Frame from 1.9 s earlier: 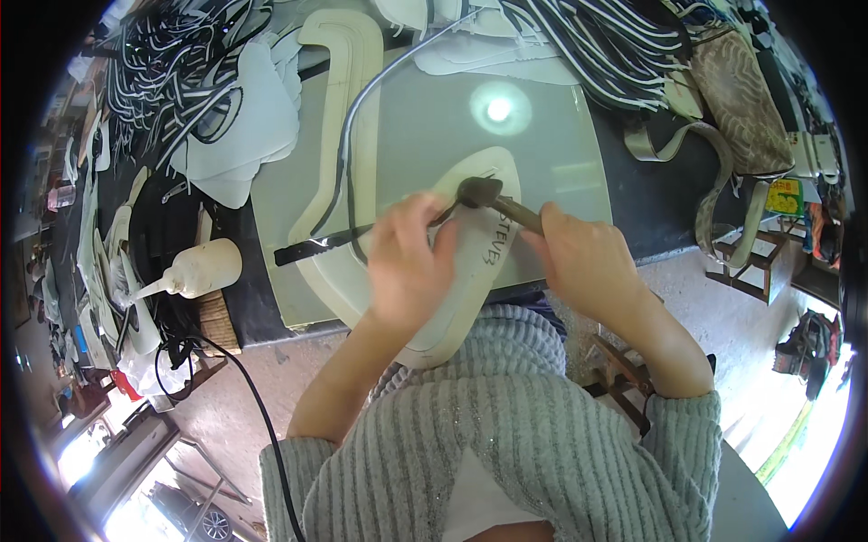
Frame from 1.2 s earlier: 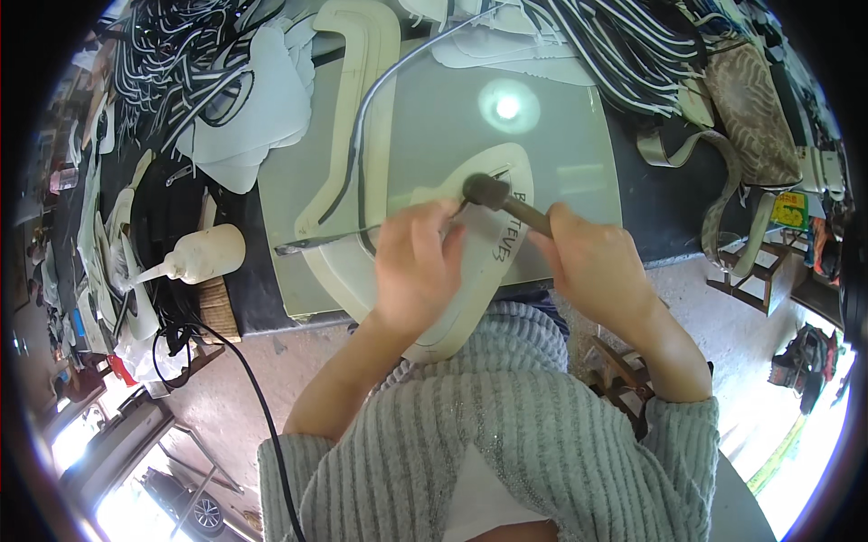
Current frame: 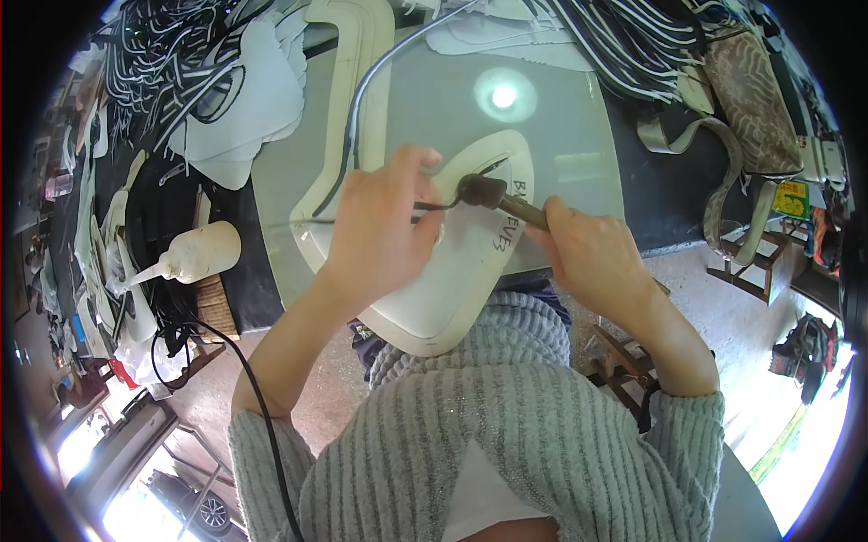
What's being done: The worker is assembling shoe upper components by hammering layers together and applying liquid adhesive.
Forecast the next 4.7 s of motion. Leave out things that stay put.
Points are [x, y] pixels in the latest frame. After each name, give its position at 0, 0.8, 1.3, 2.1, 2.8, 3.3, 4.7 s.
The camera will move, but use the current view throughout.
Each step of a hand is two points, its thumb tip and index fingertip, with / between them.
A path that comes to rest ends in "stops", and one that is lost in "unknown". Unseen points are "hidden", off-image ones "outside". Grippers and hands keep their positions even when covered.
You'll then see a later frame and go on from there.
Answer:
wooden-handled hammer: hidden [506, 217] [497, 221] [577, 173] [530, 178] [544, 198] [563, 190]
cream shoe upper piece with striped trim: [427, 278] [425, 271] [426, 261] [409, 262] [404, 242] [410, 249] [405, 266]
left hand: [433, 219]/[432, 167] [428, 236]/[441, 228] [418, 232]/[439, 220] [394, 251]/[385, 206] [459, 250]/[469, 215] [456, 181]/[446, 139] [393, 190]/[367, 154]

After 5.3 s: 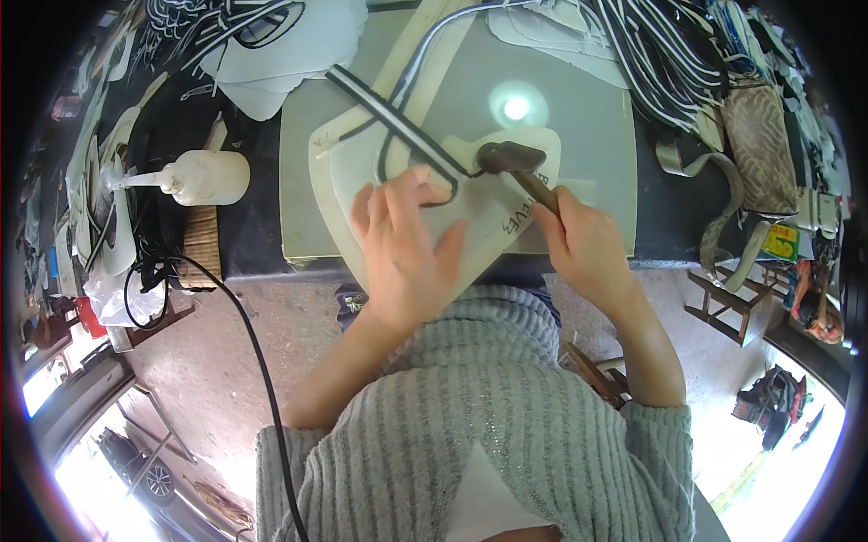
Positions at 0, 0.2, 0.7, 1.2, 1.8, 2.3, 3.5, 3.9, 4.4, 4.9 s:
wooden-handled hammer: [532, 183] [529, 186] [530, 182] [529, 177] [456, 84] [452, 105] [499, 120] [500, 118] [539, 90] [502, 189]
cream shoe upper piece with striped trim: [427, 224] [431, 223] [402, 236] [397, 232] [410, 224] stops
left hand: [456, 225]/[431, 175] [444, 225]/[420, 174] [371, 205]/[347, 153] [385, 230]/[361, 166] [420, 226]/[410, 186] [419, 229]/[411, 186] [454, 235]/[460, 193] [446, 228]/[424, 181] [451, 233]/[462, 193] [459, 232]/[468, 200]
right hand: [534, 207]/[557, 216] [529, 210]/[554, 218] [532, 206]/[557, 217] [532, 201]/[557, 212] [439, 133]/[466, 117] [449, 169]/[456, 139] [472, 154]/[474, 137] [478, 154]/[484, 139] [524, 127]/[535, 140] [522, 212]/[546, 206]

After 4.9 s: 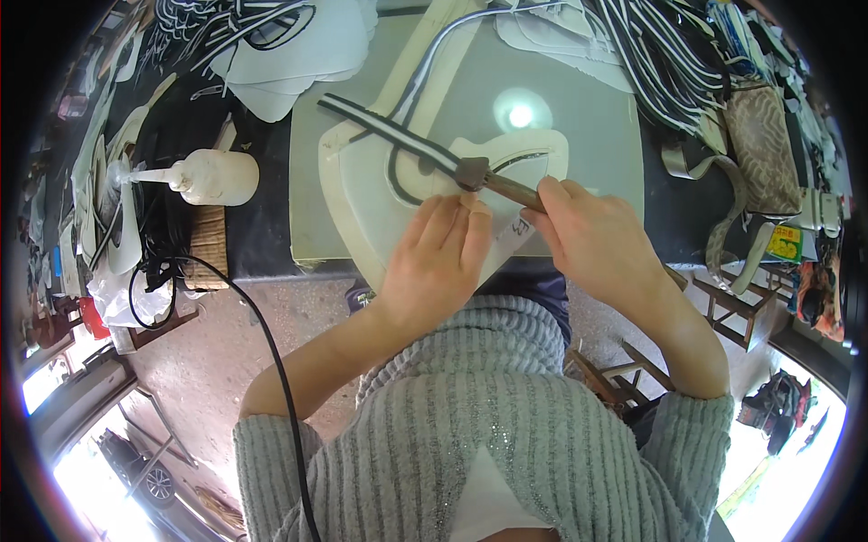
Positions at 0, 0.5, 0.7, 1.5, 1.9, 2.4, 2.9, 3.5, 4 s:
wooden-handled hammer: [513, 191] [518, 194] [523, 196] [528, 209] [531, 211] [515, 239] [509, 242] [586, 214] [565, 229]
cream shoe upper piece with striped trim: [420, 224] [424, 222] [424, 220] [435, 227] [434, 228] [438, 232] [437, 235] [492, 217] [509, 225]
left hand: [470, 234]/[479, 201] [448, 230]/[436, 189] [453, 234]/[444, 196] [435, 234]/[426, 182] [436, 228]/[439, 192] [433, 232]/[428, 182] [427, 234]/[430, 204] [479, 247]/[481, 174] [494, 232]/[502, 192]
right hand: [532, 214]/[556, 208] [535, 218]/[561, 214] [536, 220]/[562, 214] [536, 236]/[565, 239] [541, 238]/[568, 246] [522, 258]/[552, 260] [519, 263]/[550, 262] [580, 246]/[598, 260] [577, 248]/[598, 264]

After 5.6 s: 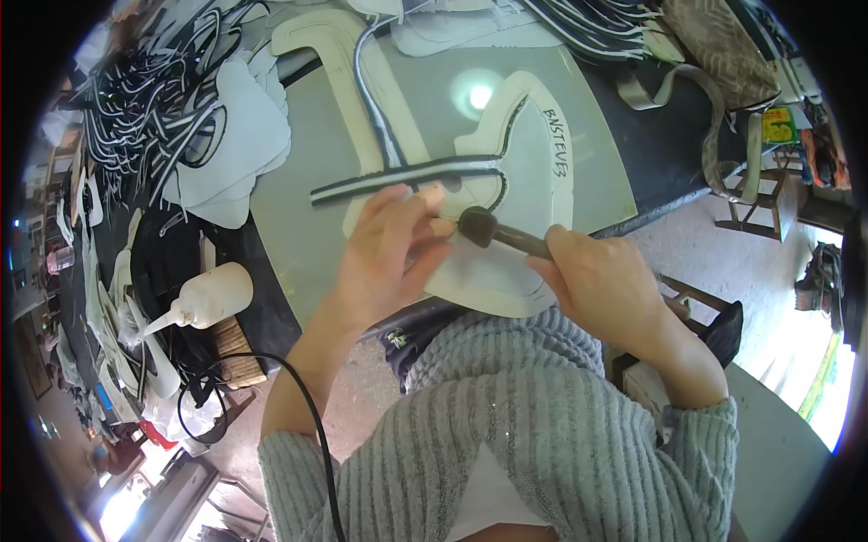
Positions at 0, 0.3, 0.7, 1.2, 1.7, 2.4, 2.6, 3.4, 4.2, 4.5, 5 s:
wooden-handled hammer: [517, 238] [537, 228] [651, 227] [719, 203] [614, 117] [574, 176] [566, 192] [588, 199] [556, 233] [557, 222] [568, 219]
cream shoe upper piece with striped trim: [481, 241] [477, 240] [533, 228] [555, 276] [519, 201] [528, 204] [533, 208] [528, 213] [527, 212] [525, 219] [517, 224]
left hand: [443, 243]/[435, 185] [436, 246]/[420, 168] [530, 255]/[504, 168] [507, 312]/[492, 268] [488, 240]/[473, 185] [510, 237]/[498, 187] [512, 235]/[510, 196] [503, 238]/[496, 197] [487, 241]/[482, 203] [472, 235]/[460, 180] [467, 244]/[468, 194]
right hand: [535, 258]/[570, 252] [544, 255]/[575, 250] [605, 256]/[627, 262] [672, 230]/[700, 227] [618, 155]/[633, 148] [586, 200]/[604, 201] [587, 210]/[607, 212] [586, 230]/[610, 227] [569, 249]/[597, 243] [570, 247]/[592, 243] [572, 242]/[599, 238]

